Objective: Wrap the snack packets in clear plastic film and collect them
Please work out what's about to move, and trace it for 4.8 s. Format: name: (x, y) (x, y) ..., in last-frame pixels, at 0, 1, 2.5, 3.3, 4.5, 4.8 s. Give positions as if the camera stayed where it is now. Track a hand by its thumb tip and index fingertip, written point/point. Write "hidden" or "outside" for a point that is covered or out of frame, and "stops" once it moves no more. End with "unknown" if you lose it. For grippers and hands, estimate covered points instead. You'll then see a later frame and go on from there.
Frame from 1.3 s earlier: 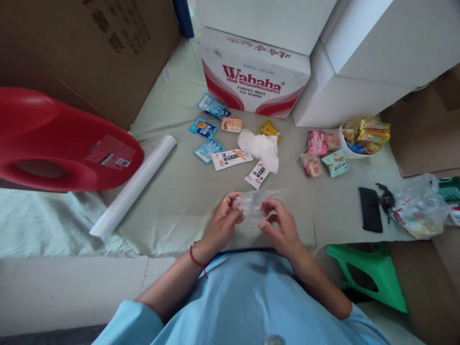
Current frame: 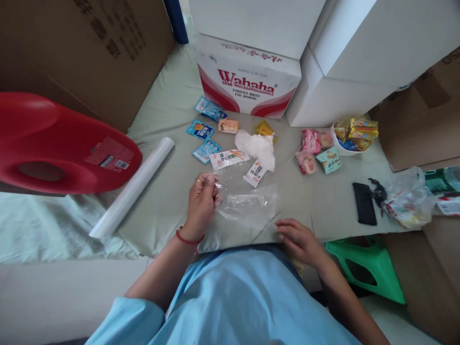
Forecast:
clear plastic film sheet: (244, 203) (248, 221) (232, 214) stops
white snack packet: (229, 157) (229, 157) (229, 157) (286, 109) (235, 203) (233, 205)
white snack packet: (255, 172) (255, 172) (226, 143) (287, 105) hidden hidden
left hand: (220, 175)/(219, 182) (232, 217)/(240, 205) (212, 230)/(218, 211) (217, 206)/(222, 198) (217, 208)/(221, 192) (216, 207)/(222, 190)
right hand: (286, 232)/(279, 229) (261, 192)/(260, 187) (237, 143)/(236, 140) (272, 110)/(268, 100) (240, 212)/(236, 198) (235, 214)/(232, 197)

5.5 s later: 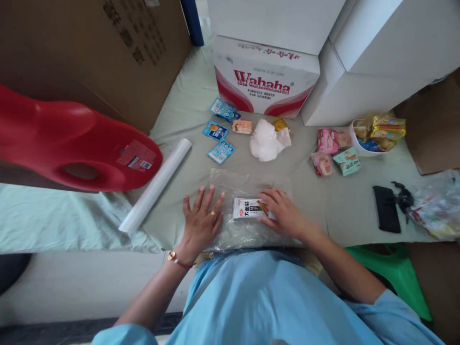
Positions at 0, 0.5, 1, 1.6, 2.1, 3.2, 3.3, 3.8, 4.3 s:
clear plastic film sheet: (250, 213) (252, 214) (250, 194) (236, 192) (240, 203) (267, 207) (268, 209) (269, 210) (246, 205)
white snack packet: (252, 208) (255, 208) (255, 208) (261, 206) (251, 205) (257, 206) (258, 207) (258, 207) (246, 204)
left hand: (218, 213)/(226, 196) (212, 239)/(219, 238) (206, 187)/(205, 181) (250, 209)/(258, 202) (236, 220)/(247, 216) (262, 220)/(264, 208) (259, 223)/(264, 209) (257, 224)/(266, 207) (257, 226)/(264, 216)
right hand: (261, 220)/(257, 202) (281, 241)/(279, 242) (290, 190)/(289, 192) (252, 183)/(252, 183) (261, 213)/(246, 212) (273, 233)/(264, 232) (285, 227)/(277, 228) (287, 206)/(290, 209) (257, 200)/(257, 202)

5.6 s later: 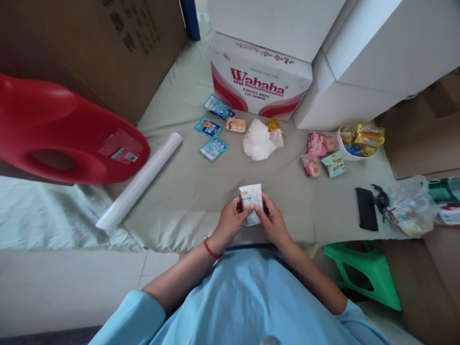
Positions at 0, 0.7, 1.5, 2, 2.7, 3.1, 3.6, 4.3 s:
clear plastic film sheet: (252, 203) (292, 139) (296, 143) stops
white snack packet: (252, 203) (292, 139) (296, 143) stops
pile of folded plastic film: (260, 140) (260, 140) (260, 140) (260, 140) (260, 140) (256, 130) (292, 122) (297, 121)
clear plastic film sheet: hidden hidden (293, 155) (270, 198) (248, 205) (249, 206) (249, 201) (269, 204)
small folded plastic film: hidden hidden hidden (282, 159) (283, 137) hidden hidden hidden
left hand: (257, 204)/(253, 200) (240, 213)/(239, 210) (251, 212)/(250, 217) (273, 203)/(267, 209) (251, 206)/(247, 213) (251, 209)/(246, 216) (250, 209)/(247, 207) (259, 206)/(253, 210)
right hand: (256, 206)/(254, 194) (293, 134)/(293, 137) (295, 162)/(297, 165) (277, 199)/(276, 201) (285, 142)/(281, 135) (259, 145)/(254, 133) (287, 142)/(297, 118) (288, 194)/(287, 199)

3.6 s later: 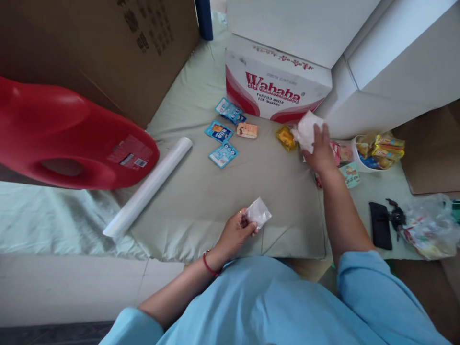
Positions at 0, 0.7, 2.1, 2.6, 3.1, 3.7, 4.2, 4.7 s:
clear plastic film sheet: (259, 213) (278, 217) (275, 220) (282, 218) (279, 209) (276, 185) (291, 206) (264, 200)
left hand: (261, 222)/(256, 217) (271, 220)/(263, 221) (275, 216)/(263, 222) (260, 204)/(255, 210) (248, 199)/(252, 207) (243, 169)/(227, 154) (267, 206)/(262, 214) (232, 197)/(228, 192)
right hand: (300, 149)/(312, 125) (301, 208)/(298, 211) (284, 237)/(281, 227) (310, 235)/(305, 235) (329, 204)/(312, 203) (296, 223)/(289, 222) (250, 249)/(242, 246) (283, 210)/(278, 203)

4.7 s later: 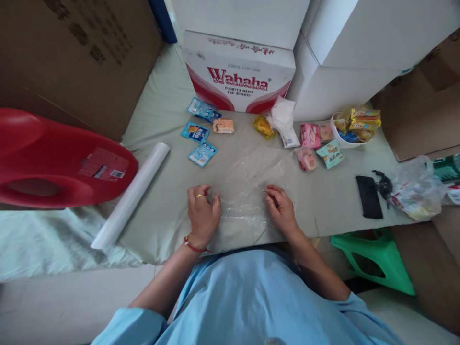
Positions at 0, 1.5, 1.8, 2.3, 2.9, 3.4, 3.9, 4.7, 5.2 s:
clear plastic film sheet: (250, 192) (249, 201) stops
light blue snack packet: (203, 153) (203, 153) (200, 158) (196, 130) (194, 134) (244, 188) (247, 190) (245, 188) (250, 190)
blue and orange snack packet: (195, 132) (195, 132) (195, 132) (197, 136) (193, 140) (247, 200) hidden hidden hidden
left hand: (215, 194)/(212, 190) (232, 205)/(230, 184) stops
right hand: (269, 198)/(263, 193) (239, 163)/(230, 163) (211, 165)/(198, 153) (196, 124)/(198, 120) (191, 135)/(196, 132) (249, 202)/(249, 204) (239, 185)/(235, 180) (249, 198)/(239, 181) (253, 202)/(245, 186)

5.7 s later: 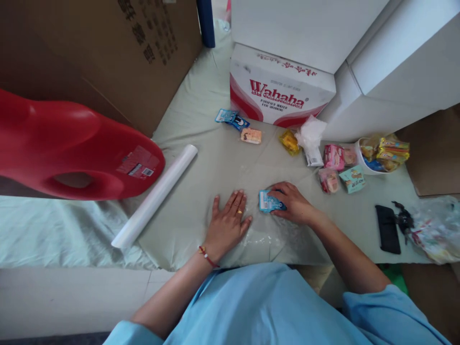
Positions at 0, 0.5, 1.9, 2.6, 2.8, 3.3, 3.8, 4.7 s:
clear plastic film sheet: (270, 216) (270, 216) (270, 216) (271, 207) (271, 206) (267, 191) (262, 189) (271, 195)
light blue snack packet: (226, 116) (227, 116) (269, 201) (272, 201) (272, 201) (272, 201) (273, 200) (273, 196)
left hand: (250, 217)/(249, 196) (251, 218)/(248, 197) (243, 215)/(243, 194) (233, 225)/(236, 225) (236, 205)/(233, 208) (213, 179)/(210, 175) (263, 208)/(275, 198) (256, 214)/(270, 207)
right hand: (274, 215)/(267, 196) (239, 127)/(233, 119) (285, 213)/(275, 209) (303, 238)/(298, 239) (307, 217)/(303, 219) (303, 193)/(296, 190) (281, 194)/(272, 192) (276, 211)/(263, 205)

